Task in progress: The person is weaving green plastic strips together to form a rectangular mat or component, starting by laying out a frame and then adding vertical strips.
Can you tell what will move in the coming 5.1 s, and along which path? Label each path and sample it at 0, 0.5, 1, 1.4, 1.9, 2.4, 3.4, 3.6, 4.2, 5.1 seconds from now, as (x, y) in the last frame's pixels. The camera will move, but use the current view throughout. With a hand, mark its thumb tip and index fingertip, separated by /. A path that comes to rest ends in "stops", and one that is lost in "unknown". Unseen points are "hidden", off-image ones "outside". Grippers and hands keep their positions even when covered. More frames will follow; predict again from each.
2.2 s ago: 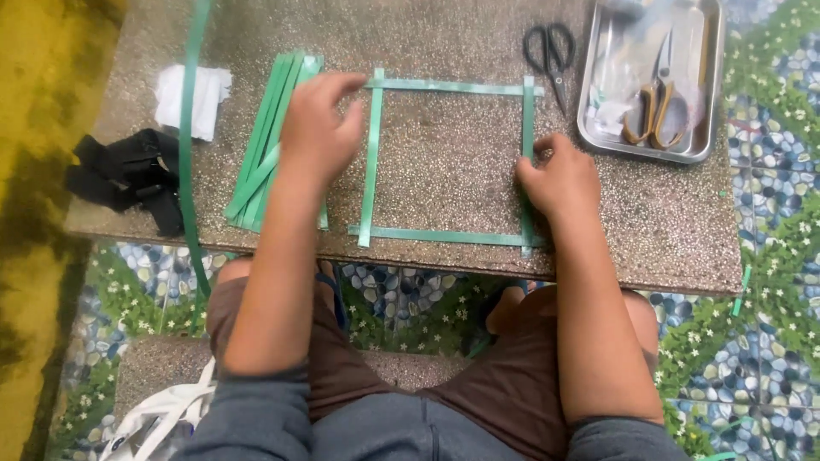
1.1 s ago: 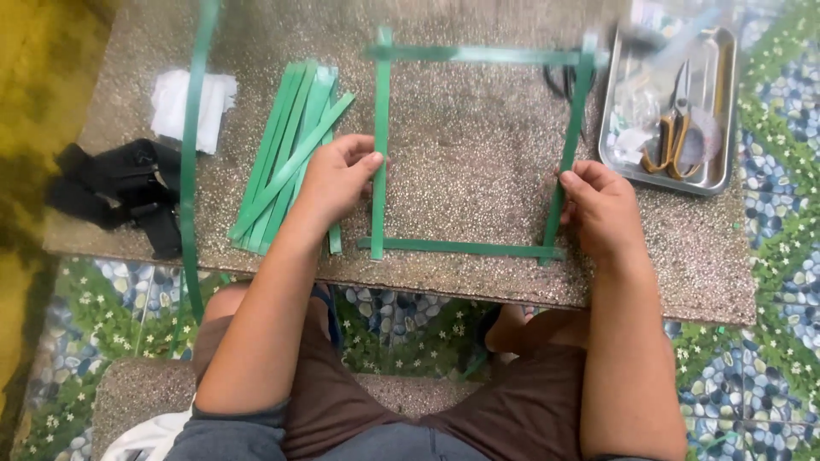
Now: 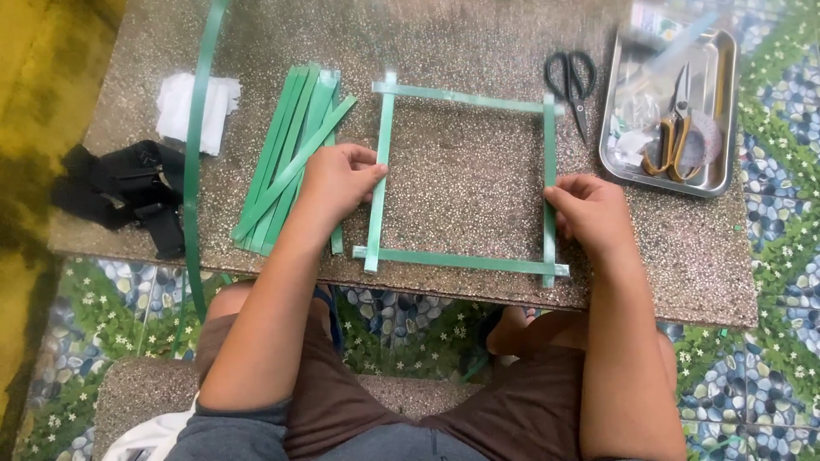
green plastic strip: (293, 166) (293, 166) (302, 155) (310, 134) (433, 198) (432, 201) (413, 198) (415, 198) (429, 198) (423, 195)
left hand: (380, 169)/(375, 161) (347, 161)/(343, 151) (303, 166)/(298, 152) (301, 150)/(304, 136) (424, 178)/(432, 186) (430, 186)/(435, 196) (411, 192)/(417, 173) (412, 190)/(418, 172) (421, 191)/(425, 163) (420, 185)/(426, 169)
right hand: (547, 191)/(553, 189) (545, 195)/(557, 184) (560, 182)/(561, 175) (558, 178)/(554, 171) (487, 219)/(498, 193) (445, 241)/(446, 227) (422, 244)/(416, 221) (421, 246)/(413, 221) (432, 235)/(431, 227) (434, 237)/(429, 218)

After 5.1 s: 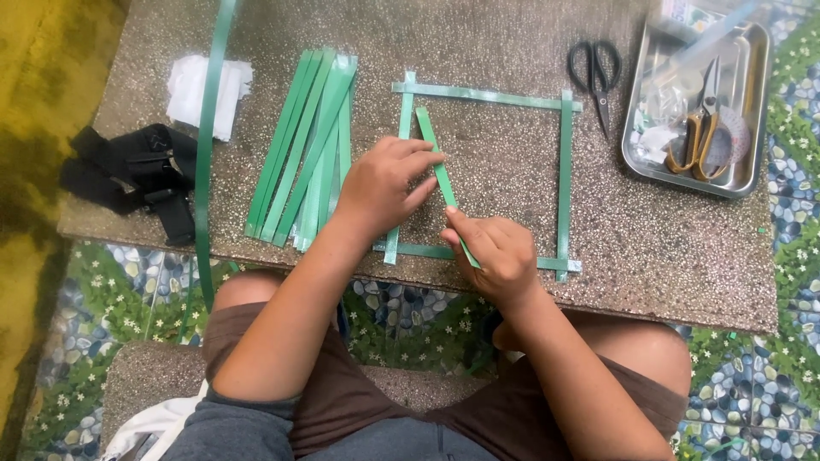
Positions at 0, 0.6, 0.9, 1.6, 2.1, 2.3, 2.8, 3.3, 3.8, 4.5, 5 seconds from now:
square frame of green strips: (482, 175) (482, 175) (482, 175) (471, 175) (466, 174) stops
green plastic strip: (446, 187) (442, 165) (440, 156) stops
left hand: (435, 176)/(442, 160) (418, 169)/(421, 142) (409, 181)/(395, 154) (387, 186)/(376, 148) (377, 183)/(373, 145) (380, 183)/(380, 147) (378, 184)/(377, 147) (376, 183)/(380, 150) (379, 183)/(379, 152) (382, 180)/(378, 154) (385, 178)/(382, 151)
right hand: (450, 231)/(445, 211) (445, 218)/(442, 195) (444, 215)/(441, 191) (455, 213)/(448, 194) (459, 215)/(465, 182) (459, 215)/(463, 182) (460, 215)/(463, 186) stops

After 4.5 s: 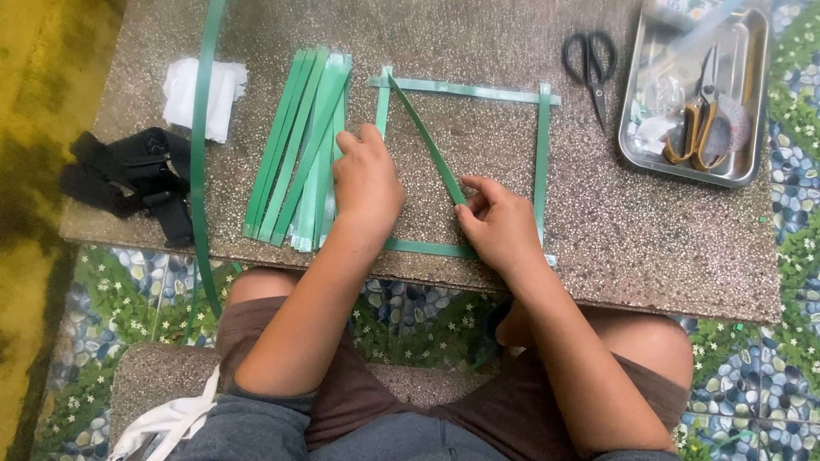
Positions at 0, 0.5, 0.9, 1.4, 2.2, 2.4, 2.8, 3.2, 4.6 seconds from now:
square frame of green strips: (460, 170) (458, 170) (464, 170) (471, 171) (478, 186) (481, 185) (492, 184) (492, 181) (493, 175)
green plastic strip: (434, 155) (435, 155) (436, 155) (443, 154) (466, 135) (469, 132) (430, 175) (425, 172) (420, 162)
left hand: (378, 177)/(373, 152) (380, 176)/(376, 149) (381, 177)/(377, 144) (389, 212)/(374, 182) (394, 271)/(397, 258) (392, 267)/(401, 258) (397, 262)/(410, 252) (399, 259)/(407, 248) (398, 258)/(399, 233)
right hand: (460, 210)/(462, 181) (460, 210)/(460, 185) (462, 210)/(461, 181) (473, 201)/(459, 176) (475, 201)/(475, 173) (470, 209)/(476, 185) (442, 227)/(450, 175) (437, 232)/(426, 209) (423, 258)/(413, 220)

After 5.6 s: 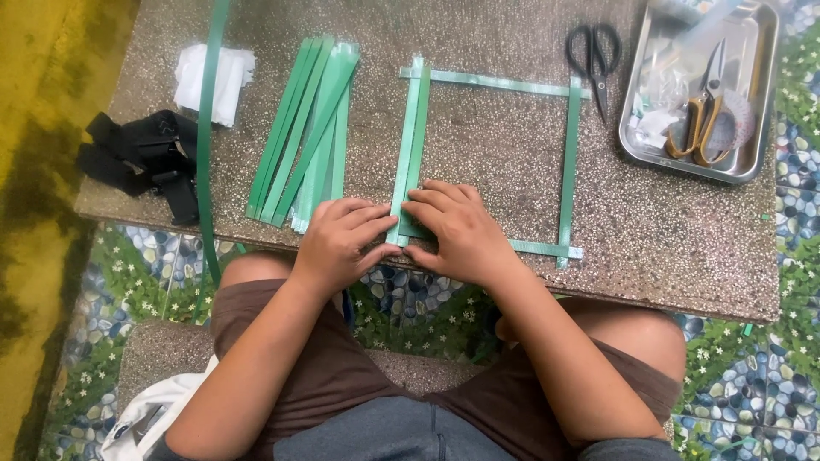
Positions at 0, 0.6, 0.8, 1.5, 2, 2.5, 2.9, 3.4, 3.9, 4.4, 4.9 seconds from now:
green plastic strip: (418, 150) (420, 151) (419, 150) (420, 150) (420, 149) (422, 148) (421, 148) (420, 149) (394, 126) stops
green plastic strip: (313, 138) (313, 138) (313, 138) (313, 138) (313, 138) (313, 138) (313, 138) (313, 138) (313, 138) (320, 136) (381, 118)
left hand: (402, 247)/(395, 220) (401, 247)/(396, 220) (402, 246)/(397, 220) (399, 244)/(396, 221) (395, 244)/(398, 220) (393, 243)/(398, 221) (394, 243)/(397, 221) (393, 245)/(396, 221) (355, 205)/(356, 181) (318, 160)/(305, 138) (381, 130)/(381, 120)
right hand: (409, 252)/(406, 210) (409, 247)/(407, 208) (409, 248)/(407, 208) (410, 245)/(408, 206) (412, 244)/(408, 205) (413, 244)/(409, 205) (413, 244)/(409, 205) (412, 243)/(408, 205) (412, 239)/(410, 203) (416, 234)/(413, 200) (445, 189)/(441, 164)

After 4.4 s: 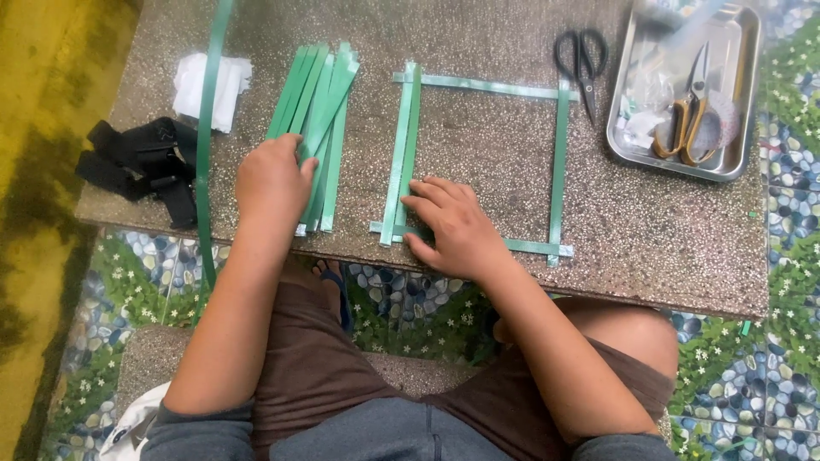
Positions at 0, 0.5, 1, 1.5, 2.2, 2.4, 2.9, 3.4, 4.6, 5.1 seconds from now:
green plastic strip: (313, 141) (371, 122) (411, 134) (425, 158) (416, 162) (415, 161) (416, 161) (422, 147) (415, 154) (415, 153)
left hand: (312, 164)/(298, 143) (372, 134)/(371, 124) (413, 157)/(410, 149) (422, 148)/(424, 146) (409, 157)/(410, 130) (410, 158)/(411, 130) (410, 162)/(411, 135) stops
right hand: (407, 235)/(404, 202) (434, 190)/(430, 166) (434, 189)/(434, 151) (431, 190)/(420, 187) (424, 203)/(416, 196) (422, 200)/(416, 196) (424, 202)/(418, 198) (431, 190)/(423, 182) (419, 222)/(411, 192) (420, 220)/(411, 190)

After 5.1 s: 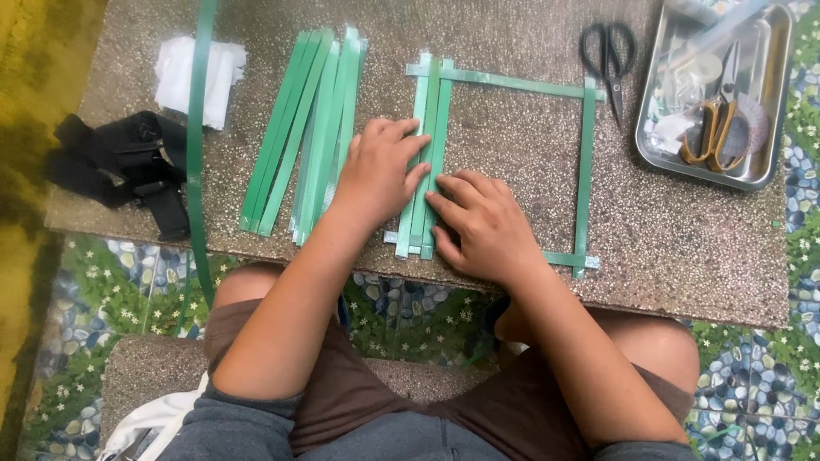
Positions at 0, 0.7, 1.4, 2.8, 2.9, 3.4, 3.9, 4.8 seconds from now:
green plastic strip: (329, 136) (329, 136) (329, 136) (329, 136) (329, 136) (329, 136) (339, 102) (473, 168)
left hand: (426, 164)/(425, 140) (433, 168)/(425, 133) (431, 161)/(429, 132) (430, 162)/(428, 133) (430, 161)/(428, 133) (432, 156)/(428, 133) (354, 143)/(331, 127) (441, 143)/(446, 147)
right hand: (439, 230)/(430, 197) (438, 227)/(431, 198) (437, 228)/(430, 199) (437, 226)/(430, 199) (437, 226)/(430, 199) (438, 224)/(429, 196) (442, 213)/(436, 189) (501, 190)/(505, 167)

